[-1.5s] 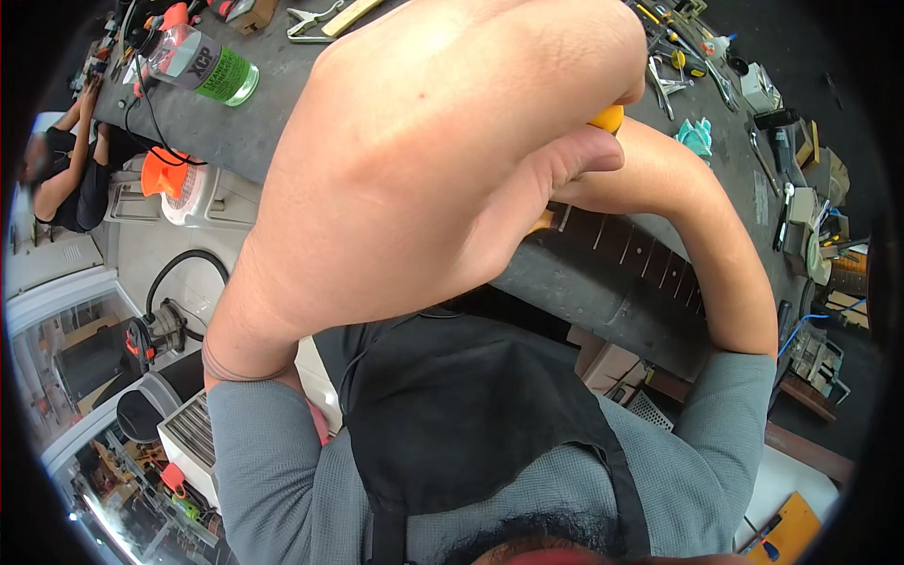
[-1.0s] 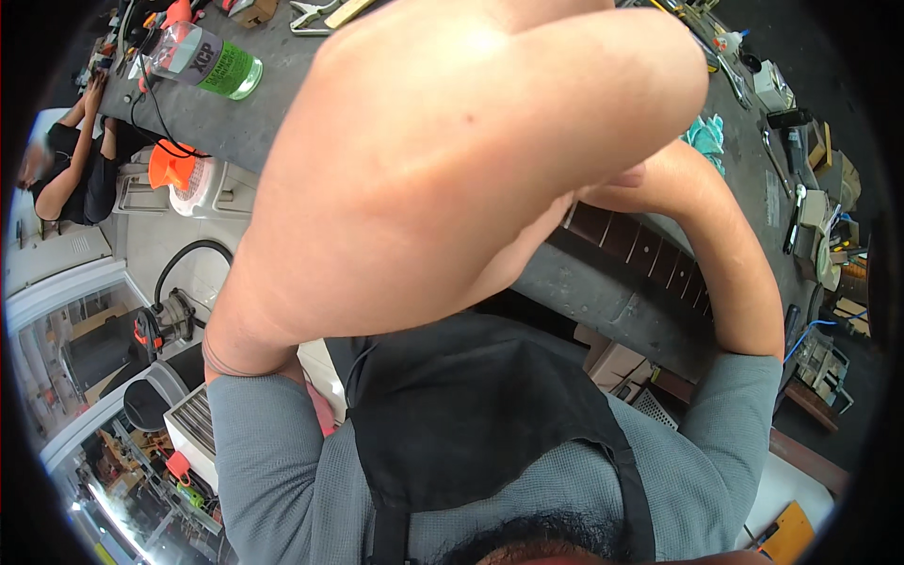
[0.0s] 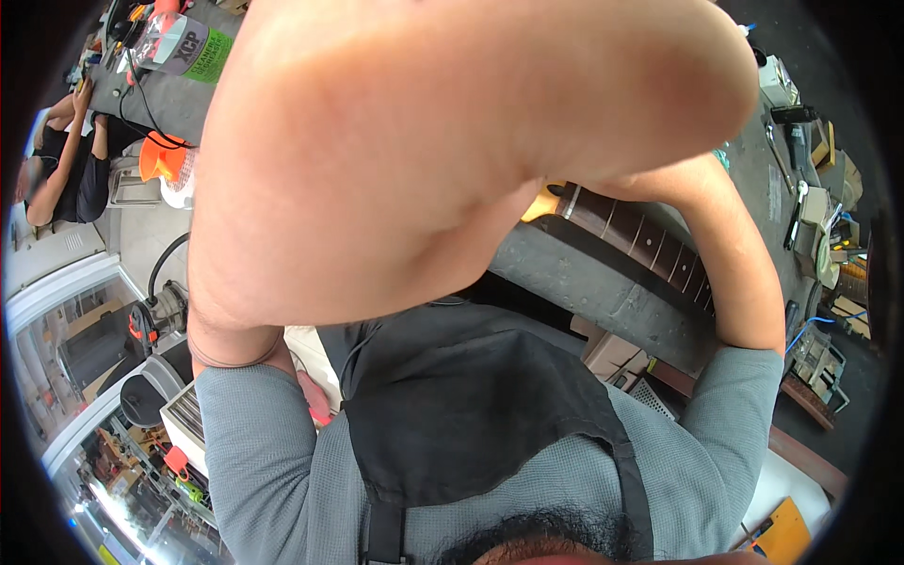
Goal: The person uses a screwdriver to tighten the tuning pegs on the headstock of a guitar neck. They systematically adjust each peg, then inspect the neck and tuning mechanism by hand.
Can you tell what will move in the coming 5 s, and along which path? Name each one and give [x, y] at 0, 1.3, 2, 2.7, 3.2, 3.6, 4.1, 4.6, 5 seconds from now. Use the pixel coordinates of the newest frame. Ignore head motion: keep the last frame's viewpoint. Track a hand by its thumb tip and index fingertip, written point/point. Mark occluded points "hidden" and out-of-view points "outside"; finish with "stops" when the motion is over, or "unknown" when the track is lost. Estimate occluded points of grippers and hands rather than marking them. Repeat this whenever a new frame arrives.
yellow and black screwdriver: hidden hidden hidden hidden [546, 163] [503, 235] [659, 114] [632, 100] [632, 100]
guitar neck with tuning pegs: [621, 225] [661, 258] [633, 231] [631, 226] [629, 222] [670, 244] [625, 215] [593, 215] [586, 204]
left hand: [559, 163]/[590, 108] [613, 176]/[637, 137] [583, 147]/[611, 105] [607, 154]/[631, 119] [547, 77]/[573, 30] [371, 18]/outside [451, 141]/[448, 98] [474, 192]/[484, 155] [490, 182]/[503, 157]
right hand: [536, 177]/[504, 140] [543, 178]/[505, 152] [553, 147]/[500, 116] [524, 176]/[484, 164] [562, 144]/[505, 107] [516, 229]/[491, 183] [655, 131]/[660, 105] [632, 159]/[625, 130] [586, 163]/[585, 149]

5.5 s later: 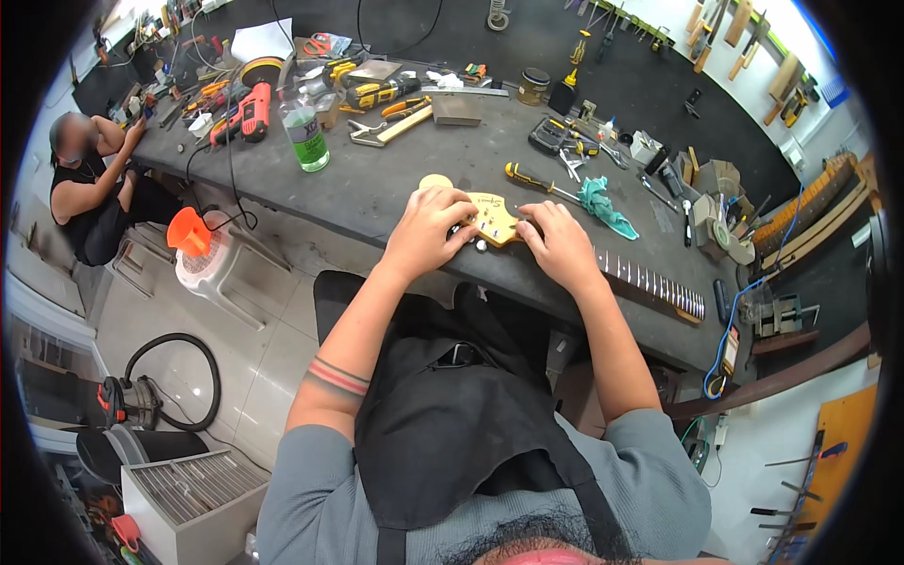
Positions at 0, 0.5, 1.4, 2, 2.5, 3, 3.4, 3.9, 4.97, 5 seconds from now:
guitar neck with tuning pegs: [506, 225] [499, 231] [533, 237] [542, 237] stops
left hand: [472, 231]/[474, 209] [467, 234]/[470, 217] [474, 238]/[475, 213] [489, 102]/[470, 113] [488, 115]/[470, 123] stops
right hand: [521, 227]/[525, 214] [499, 214]/[504, 210] [494, 209]/[499, 194] [494, 306]/[475, 296] [482, 299]/[483, 293] [476, 310]/[476, 300] [474, 315]/[472, 303] [474, 318]/[479, 308] [475, 334]/[490, 317] [475, 335]/[491, 317]

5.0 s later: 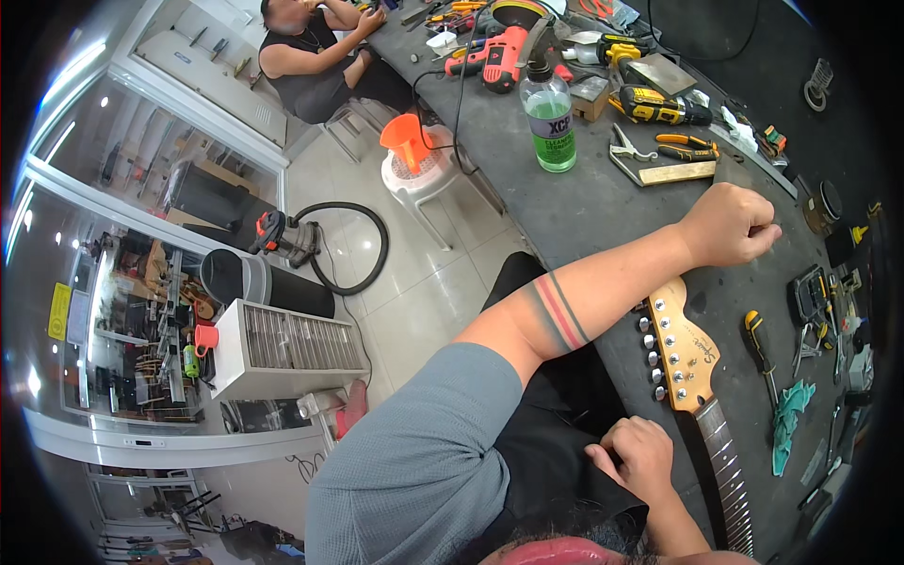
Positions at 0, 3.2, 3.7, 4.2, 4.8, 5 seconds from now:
right hand: [586, 454]/[611, 452] outside outside unknown

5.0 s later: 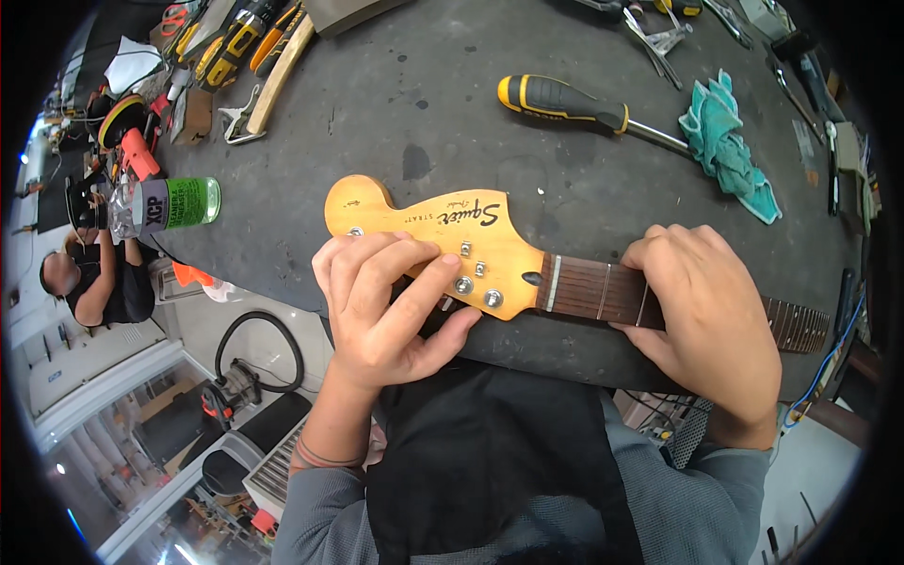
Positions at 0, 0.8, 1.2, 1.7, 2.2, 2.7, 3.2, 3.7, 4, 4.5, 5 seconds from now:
guitar neck with tuning pegs: [590, 290] [619, 237] [629, 247] [617, 249] [606, 243] [606, 217] [608, 216] [612, 220] [611, 219] [614, 221] [615, 273]
left hand: [471, 309]/[455, 260] [442, 256]/[404, 206] [430, 255]/[397, 213] [440, 264]/[398, 221] [454, 274]/[385, 246] [407, 227]/[341, 184] [385, 218]/[335, 177] [380, 224]/[334, 179] [380, 226]/[333, 181] [376, 233]/[333, 186] [377, 261]/[339, 225]
right hand: [634, 328]/[642, 270] [655, 288]/[677, 212] [675, 304]/[700, 227] [677, 304]/[699, 234] [681, 301]/[700, 226] [692, 271]/[706, 211] [687, 254]/[677, 214] [679, 269]/[661, 241] [674, 259]/[665, 225] [664, 261]/[678, 216] [643, 319]/[651, 249]

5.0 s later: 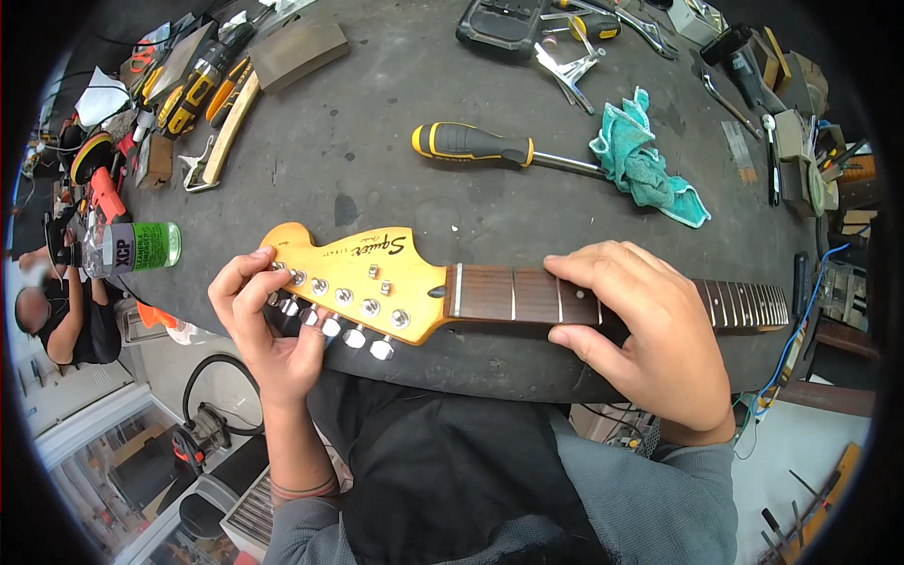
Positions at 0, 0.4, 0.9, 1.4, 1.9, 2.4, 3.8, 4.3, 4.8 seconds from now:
left hand: [320, 300]/[283, 269] [329, 309]/[295, 264] [312, 300]/[282, 250] [298, 289]/[296, 272] [296, 291]/[296, 268] [315, 313]/[306, 299] [348, 319]/[343, 304] [370, 339]/[366, 323] [394, 352]/[394, 340]
right hand: [564, 334]/[563, 269] [562, 341]/[548, 294] [562, 316]/[539, 266] [544, 311]/[538, 273] [546, 316]/[538, 275] [550, 312]/[554, 269] [547, 321]/[549, 278] [552, 326]/[552, 283] [553, 326]/[554, 282]

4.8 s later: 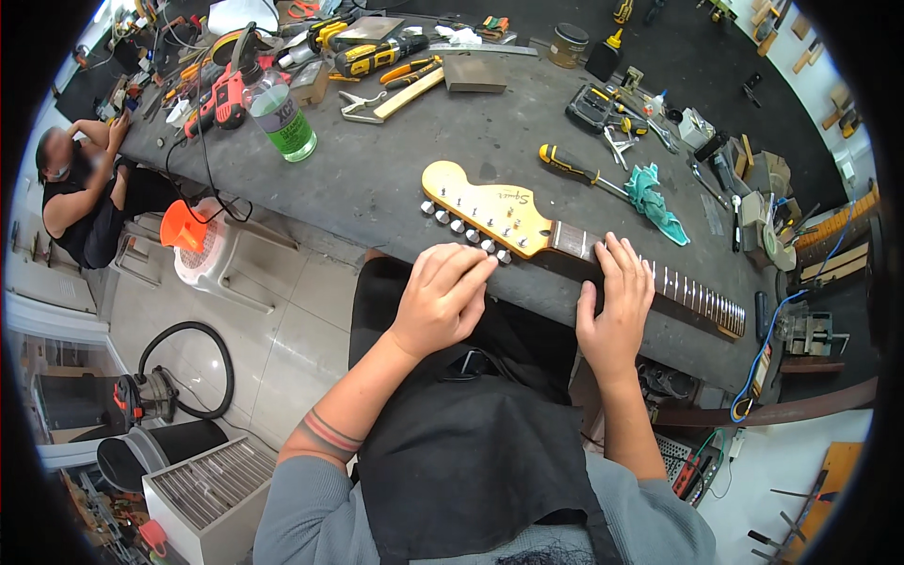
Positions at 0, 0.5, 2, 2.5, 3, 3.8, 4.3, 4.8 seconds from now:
left hand: [481, 285]/[497, 262] [474, 288]/[495, 261] [435, 251]/[441, 223] [449, 205]/[461, 169] [451, 202]/[450, 198] [457, 177]/[456, 172] [457, 176]/[456, 168] [457, 168]/[443, 165]
right hand: [595, 288]/[604, 244] [568, 320]/[558, 283] [550, 335]/[520, 310] [518, 328]/[500, 321] [527, 316]/[515, 312] [545, 324]/[528, 319] [547, 322]/[555, 311] [541, 321]/[541, 312]

